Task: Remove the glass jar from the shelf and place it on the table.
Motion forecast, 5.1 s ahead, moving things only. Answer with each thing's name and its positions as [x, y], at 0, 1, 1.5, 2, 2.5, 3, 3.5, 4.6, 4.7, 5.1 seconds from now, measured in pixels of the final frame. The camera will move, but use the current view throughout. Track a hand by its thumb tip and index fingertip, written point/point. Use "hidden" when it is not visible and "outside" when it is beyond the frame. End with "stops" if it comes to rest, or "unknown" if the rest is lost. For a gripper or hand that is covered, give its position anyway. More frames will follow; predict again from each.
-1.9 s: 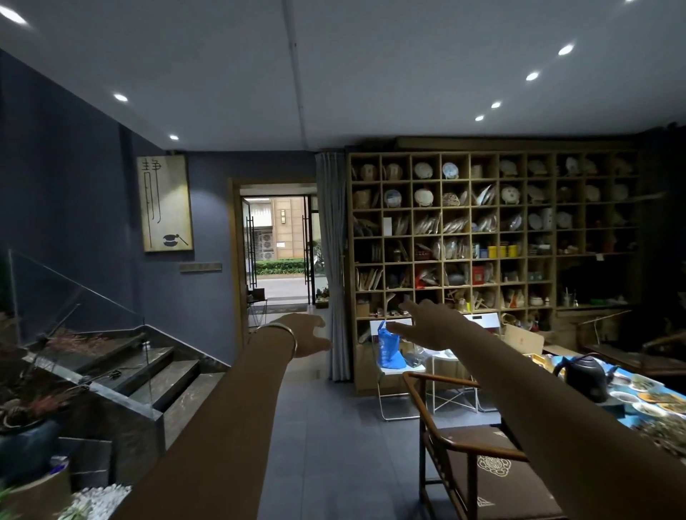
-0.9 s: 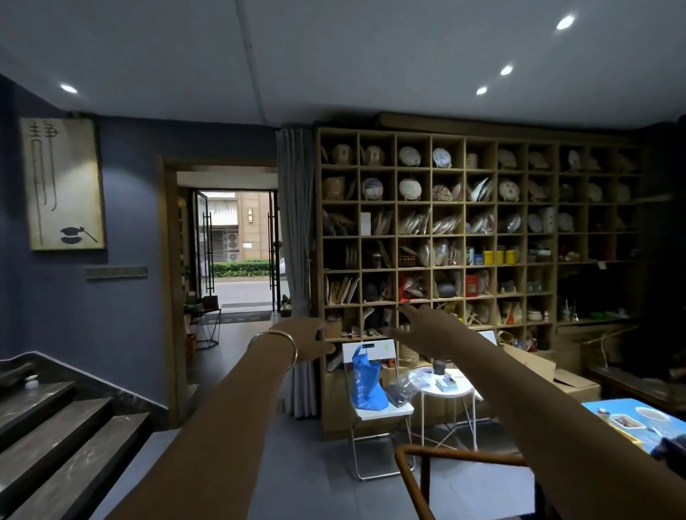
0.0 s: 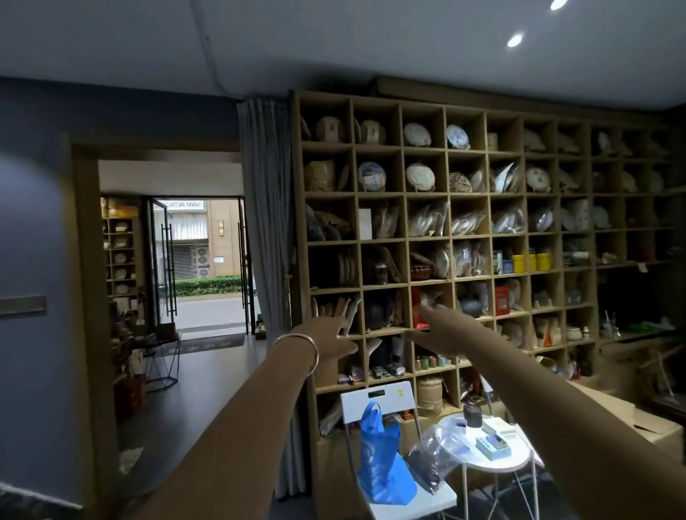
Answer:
clear glass jar: [382, 276] [382, 276] [382, 276] [382, 276] [380, 275] [381, 274] [395, 272] [543, 284] [551, 287] [558, 361]
round glass lid with knob: [382, 265] [382, 265] [382, 265] [382, 265] [380, 265] [380, 264] [394, 261] [545, 259] [554, 257] [559, 287]
left hand: [357, 346]/[346, 331] [371, 282]/[369, 275] [379, 280]/[376, 276] [381, 274]/[376, 271] [382, 271]/[370, 267] [386, 272]/[377, 270] [401, 269]/[393, 264] [534, 276]/[553, 274] [531, 279]/[561, 277] [507, 341]/[600, 339]
right hand: [402, 334]/[415, 303] [388, 281]/[396, 269] [389, 279]/[393, 270] [390, 275]/[392, 270] [377, 279]/[384, 275] [378, 279]/[383, 275] [391, 277]/[397, 272] [525, 287]/[551, 287] [536, 292]/[568, 291] [536, 359]/[597, 375]

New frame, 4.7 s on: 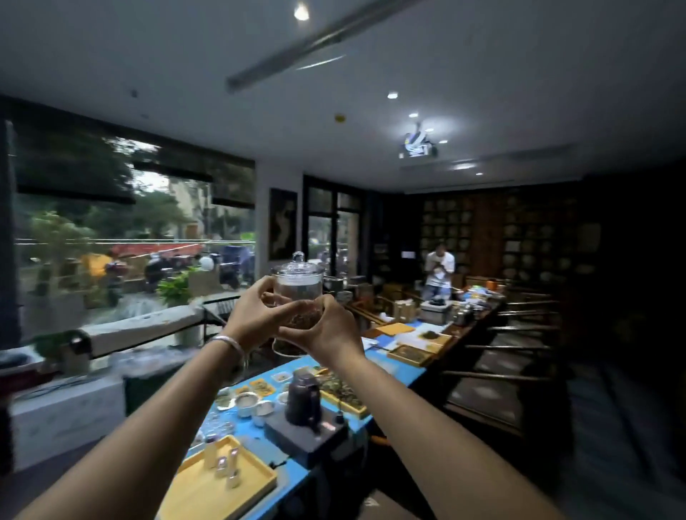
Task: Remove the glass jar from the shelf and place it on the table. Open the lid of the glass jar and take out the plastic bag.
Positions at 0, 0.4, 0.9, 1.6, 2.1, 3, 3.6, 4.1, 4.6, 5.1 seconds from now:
clear glass jar: [297, 313] [597, 321] [653, 323] [571, 294] [508, 285] [405, 286] [377, 323] [376, 349] stops
round glass lid with knob: [299, 269] [607, 281] [662, 294] [574, 277] [511, 271] [406, 275] [377, 315] [376, 342] stops
left hand: [311, 306]/[292, 297] [632, 319]/[594, 302] [675, 322]/[656, 304] [583, 291]/[569, 285] [518, 282]/[506, 274] [412, 284]/[402, 279] [386, 319]/[374, 317] [384, 346]/[373, 343] stops
right hand: [269, 331]/[303, 313] [581, 336]/[596, 319] [638, 333]/[665, 326] [561, 299]/[569, 292] [506, 290]/[506, 283] [407, 292]/[406, 286] [382, 327]/[377, 322] [381, 351]/[376, 345] [390, 352]/[382, 349] [379, 348]/[373, 343]

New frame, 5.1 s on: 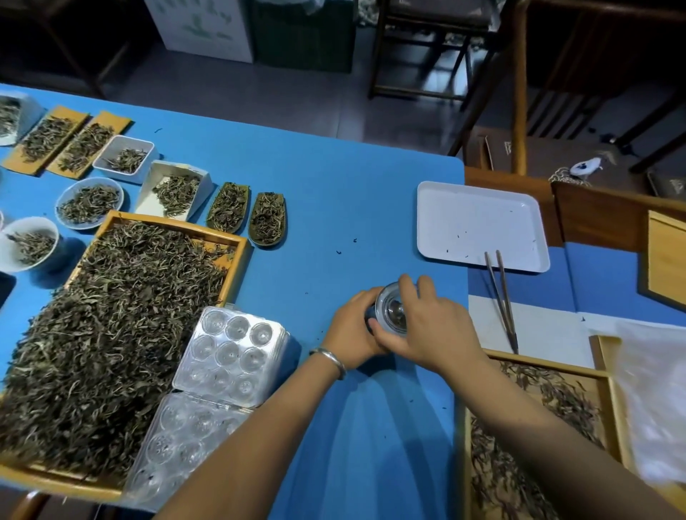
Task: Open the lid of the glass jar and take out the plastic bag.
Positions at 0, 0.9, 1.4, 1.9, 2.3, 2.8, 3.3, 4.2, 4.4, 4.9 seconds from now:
round glass lid with knob: [400, 310] [399, 308] [405, 309] [395, 310] [467, 287] [431, 301] stops
left hand: [401, 335]/[399, 294] [398, 333]/[401, 294] [405, 345]/[405, 305] [401, 334]/[398, 308] [404, 349]/[404, 299] [407, 349]/[405, 298] [395, 352]/[396, 293] [655, 366]/[668, 347] outside [656, 361]/[631, 320]
right hand: [372, 323]/[406, 279] [376, 331]/[414, 294] [393, 292]/[421, 300] [372, 323]/[396, 294] [480, 274]/[462, 290] [443, 288]/[438, 291] [454, 302]/[457, 292] outside outside outside

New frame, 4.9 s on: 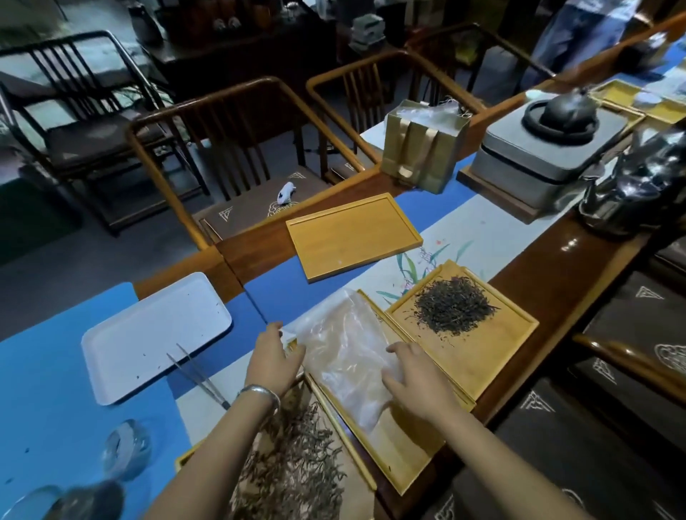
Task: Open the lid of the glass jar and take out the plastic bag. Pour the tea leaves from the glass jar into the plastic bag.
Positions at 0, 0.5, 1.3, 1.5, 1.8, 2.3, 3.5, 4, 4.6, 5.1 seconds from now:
clear glass jar: [66, 505] [66, 505] [66, 505] [66, 505] [66, 505] [66, 505] [66, 505] [66, 505] [61, 516] outside
translucent plastic bag: [347, 356] [356, 369] [279, 438] [234, 513] outside outside outside outside outside outside
left hand: [303, 342]/[281, 322] [318, 329]/[306, 320] [213, 414]/[198, 436] [151, 516]/outside outside outside outside outside outside outside
right hand: [382, 366]/[387, 343] [357, 328]/[367, 302] [283, 372]/[274, 354] [228, 444]/[217, 425] outside outside outside outside outside/[40, 497] outside

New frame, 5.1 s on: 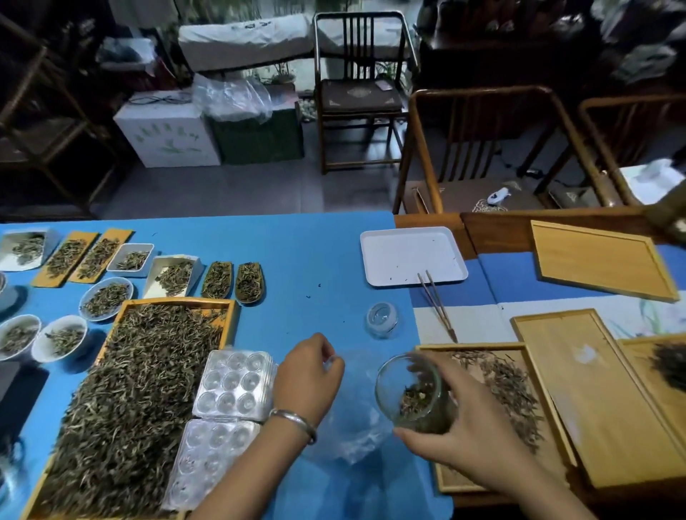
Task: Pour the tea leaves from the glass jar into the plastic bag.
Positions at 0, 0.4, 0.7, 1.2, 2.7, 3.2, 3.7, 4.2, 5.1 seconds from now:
clear glass jar: [416, 397] [388, 393] [407, 376] [392, 363] [383, 411] [369, 387] [364, 383] [366, 386] [374, 401]
translucent plastic bag: [352, 410] [344, 421] [346, 429] [336, 435] [338, 419] [335, 408] stops
left hand: [333, 357]/[332, 359] [344, 378]/[339, 373] [328, 380]/[325, 382] [320, 376]/[317, 382] [363, 433]/[361, 388] [359, 420]/[351, 374] [360, 414]/[351, 375] [360, 414]/[348, 373] [357, 415]/[347, 368]
right hand: [396, 436]/[404, 356] [380, 425]/[371, 357] [398, 408]/[365, 356] [383, 380]/[344, 349] [395, 440]/[380, 378] [372, 410]/[370, 358] [359, 396]/[368, 345] [361, 392]/[381, 349] [384, 403]/[396, 390]

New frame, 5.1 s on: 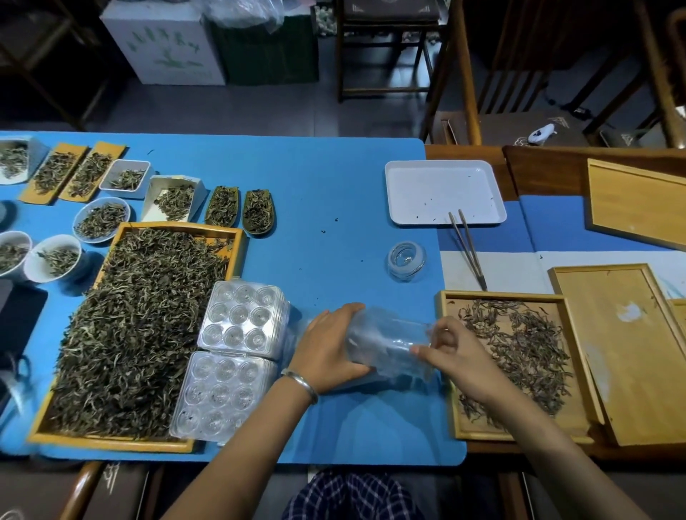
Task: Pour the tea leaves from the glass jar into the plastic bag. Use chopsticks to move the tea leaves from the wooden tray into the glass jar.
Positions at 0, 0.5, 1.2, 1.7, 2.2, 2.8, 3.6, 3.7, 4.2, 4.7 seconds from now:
clear glass jar: [397, 346] [400, 375] [410, 324] [414, 320] stops
translucent plastic bag: [352, 345] [365, 357] [333, 326] [312, 336] [328, 303] [626, 383] outside outside [660, 317] [675, 316]
left hand: [376, 359]/[367, 309] [366, 349]/[363, 322] [337, 306]/[328, 294] [311, 320]/[303, 306] [282, 386]/[231, 248] [552, 412]/[539, 366] outside outside/[674, 352] [630, 347]/[629, 338] [485, 348]/[493, 338]
right hand: [408, 349]/[422, 336] [403, 419]/[405, 380] [387, 344]/[412, 314] [349, 404]/[373, 368] [332, 326]/[344, 305] [611, 446]/[678, 354] outside outside [654, 324]/[669, 308] [602, 369]/[609, 371]

